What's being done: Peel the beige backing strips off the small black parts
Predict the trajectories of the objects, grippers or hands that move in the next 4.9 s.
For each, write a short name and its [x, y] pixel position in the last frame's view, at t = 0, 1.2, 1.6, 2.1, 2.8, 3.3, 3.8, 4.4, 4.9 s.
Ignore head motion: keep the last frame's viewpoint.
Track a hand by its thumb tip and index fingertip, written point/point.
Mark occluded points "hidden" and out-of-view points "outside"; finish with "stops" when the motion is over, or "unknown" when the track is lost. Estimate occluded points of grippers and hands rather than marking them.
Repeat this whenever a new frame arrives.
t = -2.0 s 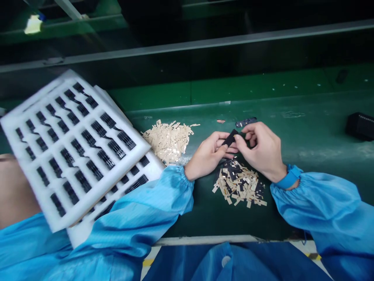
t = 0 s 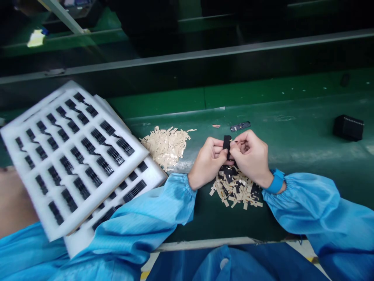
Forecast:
small black plastic part: [227, 145] [224, 140] [226, 142] [229, 144] [232, 144] [231, 143] [231, 148] [233, 153] [230, 145]
left hand: [232, 150]/[225, 147] [226, 146]/[224, 143] [227, 146]/[226, 142] [227, 147]/[225, 149] [228, 146]/[225, 147] [227, 145]/[224, 146] [229, 148]/[222, 153] [230, 151]/[223, 154] [224, 145]/[225, 147]
right hand: [234, 144]/[236, 146] [240, 135]/[244, 129] [229, 141]/[234, 140] [228, 145]/[232, 143] [236, 137]/[239, 139] [235, 136]/[238, 140] [233, 142]/[226, 146] [230, 148]/[225, 149] [230, 141]/[233, 142]

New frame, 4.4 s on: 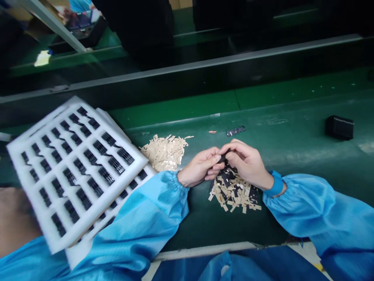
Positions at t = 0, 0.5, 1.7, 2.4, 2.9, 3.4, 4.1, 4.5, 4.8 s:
small black plastic part: [223, 158] [223, 150] [268, 90] stops
small black plastic part: [236, 131] [236, 131] [231, 129] [224, 143] [212, 140] [211, 145] [208, 144] [212, 150] [193, 139]
small black adhesive strip: hidden hidden hidden hidden [227, 161] [223, 147] [220, 149] [221, 152] [223, 140]
beige backing strip: hidden hidden hidden hidden [227, 165] [224, 158] [219, 150] [210, 142] [205, 138]
left hand: [225, 155]/[219, 158] [220, 150]/[221, 151] [216, 144]/[222, 148] [217, 147]/[220, 146] [213, 144]/[216, 140] [219, 145]/[214, 155] [217, 146]/[214, 148] [218, 152]/[214, 157] [201, 139]/[199, 144]
right hand: [225, 153]/[221, 154] [226, 145]/[229, 146] [237, 129]/[235, 131] [228, 140]/[229, 136] [228, 160]/[231, 161] [229, 147]/[225, 148] [222, 152]/[223, 154] [223, 151]/[223, 155] [227, 143]/[228, 147]

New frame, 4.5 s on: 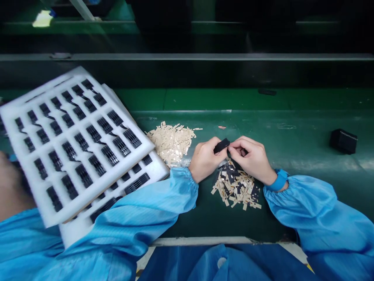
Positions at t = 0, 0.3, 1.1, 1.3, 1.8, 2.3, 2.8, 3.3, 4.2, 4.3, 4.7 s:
small black plastic part: [221, 145] [203, 132] [220, 145] [221, 144] [206, 133] [218, 143] [221, 143] [221, 139] [230, 142] stops
small black adhesive strip: [228, 148] [232, 137] [229, 146] [229, 146] [218, 129] [226, 148] [229, 140] [237, 139] [236, 142] stops
beige backing strip: [220, 137] [215, 132] [207, 137] [207, 137] [207, 137] [207, 137] hidden hidden hidden hidden hidden
left hand: [226, 148]/[221, 152] [210, 133]/[207, 137] [225, 149]/[227, 146] [226, 149]/[226, 147] [216, 131]/[213, 133] [226, 148]/[221, 152] [220, 145]/[222, 142] [229, 148]/[223, 135] [227, 150]/[235, 145] stops
right hand: [231, 148]/[230, 151] [237, 140]/[236, 144] [232, 146]/[231, 148] [233, 147]/[231, 149] [230, 141]/[226, 143] [235, 140]/[229, 141] [233, 142]/[233, 149] [236, 140]/[239, 141] [231, 146]/[235, 146] stops

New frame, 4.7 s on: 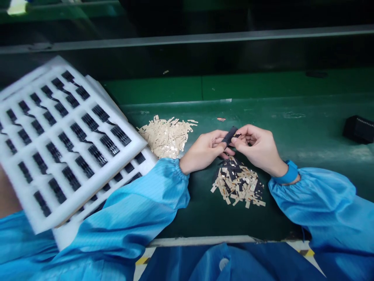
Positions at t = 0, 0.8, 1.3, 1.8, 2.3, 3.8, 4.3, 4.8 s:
left hand: [229, 145]/[236, 138] [228, 144]/[233, 137] [229, 143]/[228, 140] [230, 145]/[227, 143] [231, 146]/[228, 143] [232, 142]/[231, 141] [231, 142]/[228, 146] [229, 139]/[228, 143]
right hand: [233, 141]/[235, 141] [238, 135]/[243, 130] [236, 138]/[237, 138] [236, 140]/[241, 142] [236, 140]/[241, 143] [237, 134]/[241, 137] [235, 141]/[235, 137] [244, 133]/[246, 133]

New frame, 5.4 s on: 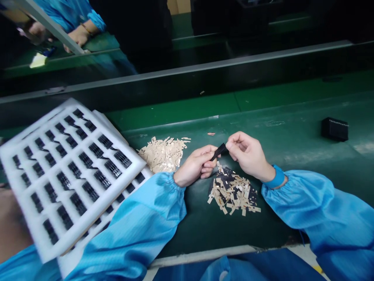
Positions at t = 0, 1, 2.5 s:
right hand: [226, 143]/[230, 146] [225, 145]/[220, 157] [231, 136]/[224, 142]

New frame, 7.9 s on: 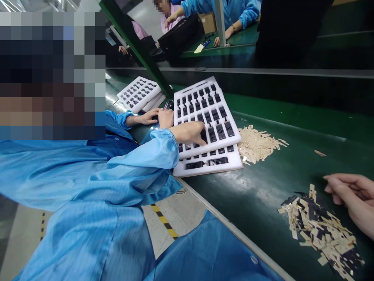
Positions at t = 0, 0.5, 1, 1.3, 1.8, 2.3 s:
small black plastic part: [204, 136] [204, 136] [245, 140] [278, 144] [326, 157] [338, 155]

